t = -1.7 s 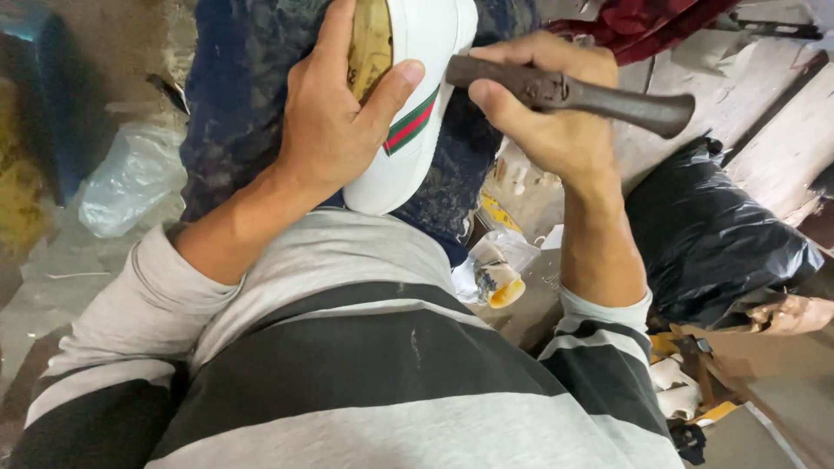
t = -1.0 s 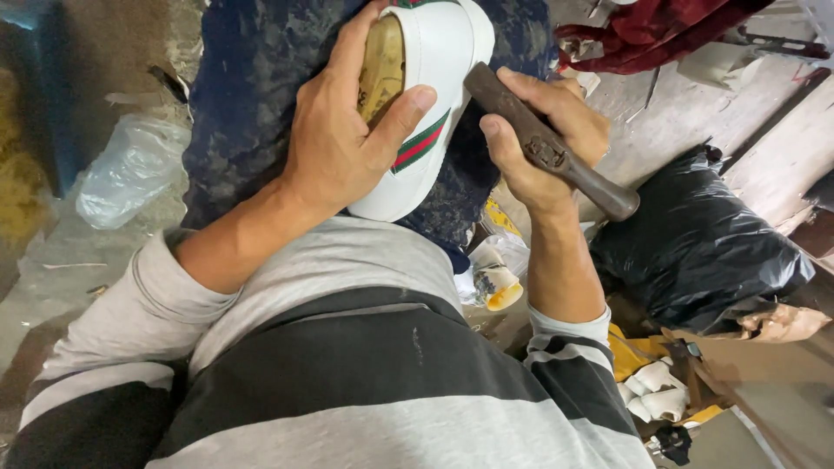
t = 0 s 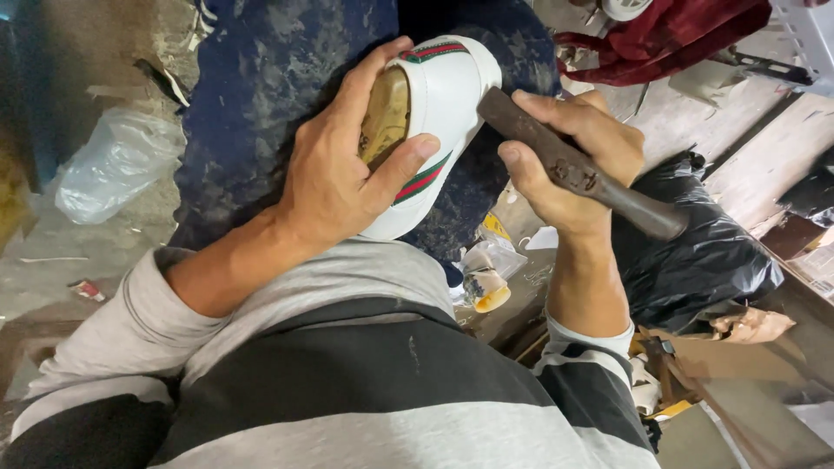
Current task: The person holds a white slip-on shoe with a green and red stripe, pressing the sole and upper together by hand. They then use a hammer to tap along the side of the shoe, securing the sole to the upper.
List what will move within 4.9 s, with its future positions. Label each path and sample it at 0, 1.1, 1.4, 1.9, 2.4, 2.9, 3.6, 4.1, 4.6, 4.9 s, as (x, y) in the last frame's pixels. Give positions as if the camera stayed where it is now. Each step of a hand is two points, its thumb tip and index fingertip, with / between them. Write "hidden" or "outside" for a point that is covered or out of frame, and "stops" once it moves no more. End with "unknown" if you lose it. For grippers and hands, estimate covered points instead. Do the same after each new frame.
white slip-on shoe with green and red stripe: (424, 133) (499, 124) (509, 140) (491, 169) (477, 174) (437, 111) (431, 116) (417, 120) (406, 117) (413, 119)
dark metal cobbler's hammer: (573, 169) (567, 240) (605, 237) (608, 246) (598, 183) (575, 242) (561, 198) (524, 240) (536, 221) (524, 228)
left hand: (429, 143)/(394, 47) (493, 66)/(477, 63) (503, 95)/(470, 103) (483, 151)/(460, 152) (466, 189)/(449, 165) (407, 68)/(407, 56) (410, 89)/(397, 70) (407, 104)/(390, 74) (400, 125)/(390, 71) (406, 129)/(395, 69)
right hand: (507, 144)/(523, 102) (522, 202)/(559, 164) (532, 194)/(551, 164) (542, 222)/(555, 171) (520, 190)/(508, 161) (545, 229)/(541, 180) (485, 193)/(485, 171) (473, 219)/(486, 182) (469, 212)/(470, 177) (464, 208)/(475, 174)

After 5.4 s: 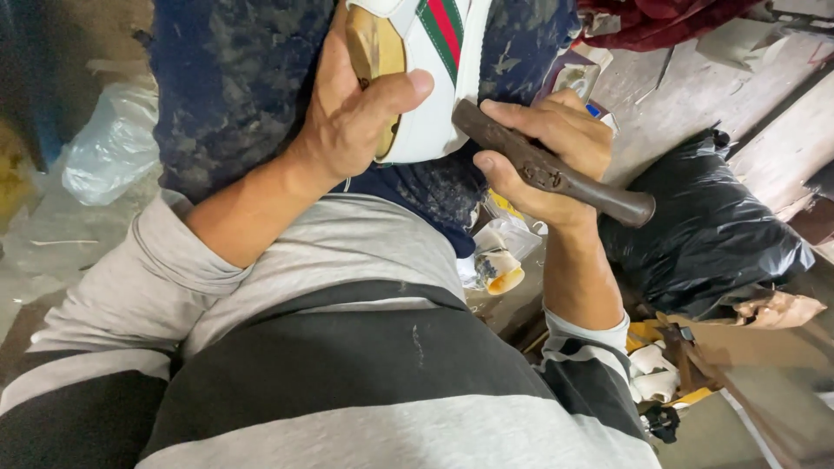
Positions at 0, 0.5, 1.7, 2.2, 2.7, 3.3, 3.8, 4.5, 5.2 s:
white slip-on shoe with green and red stripe: (424, 55) (423, 61) (429, 81) (427, 76) (414, 97) (411, 87) (411, 92) (406, 123) (410, 119)
dark metal cobbler's hammer: (545, 169) (561, 125) (554, 187) (525, 180) (538, 197) (526, 155) (543, 144) (486, 217) (520, 198)
left hand: (422, 76)/outside (419, 77)/(406, 7) (417, 65)/(395, 26) (415, 60)/(393, 31) (412, 106)/(401, 20) (410, 105)/(394, 11) (398, 117)/(375, 16) (409, 76)/outside (412, 82)/outside
right hand: (481, 153)/(492, 110) (493, 128)/(487, 94) (502, 168)/(508, 130) (469, 162)/(472, 140) (489, 183)/(491, 145) (463, 141)/(463, 116) (477, 139)/(471, 111) (440, 193)/(457, 158) (469, 174)/(482, 138)

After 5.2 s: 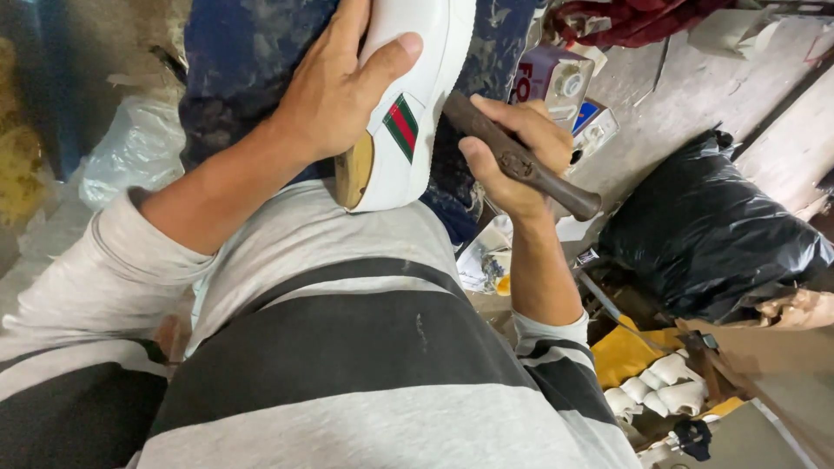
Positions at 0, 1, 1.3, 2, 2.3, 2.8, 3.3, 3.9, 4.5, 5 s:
white slip-on shoe with green and red stripe: (407, 89) (410, 72) (409, 68) (408, 64) (413, 60) (416, 61) (412, 60) (415, 60) (413, 54) (413, 61)
dark metal cobbler's hammer: (517, 160) (518, 133) (518, 137) (550, 128) (522, 143) (561, 97) (538, 126) (584, 71) (567, 102) (593, 51)
left hand: (406, 46)/outside (414, 48)/outside (414, 39)/outside (429, 60)/outside (424, 54)/outside (427, 58)/outside (424, 62)/outside (432, 80)/outside (428, 80)/outside (429, 89)/outside
right hand: (466, 138)/(477, 104) (463, 110)/(480, 72) (463, 111)/(482, 72) (506, 106)/(516, 66) (472, 113)/(497, 71) (496, 76)/(497, 51) (488, 91)/(512, 50) (509, 60)/(512, 28) (504, 75)/(527, 27) (510, 41)/(515, 15)

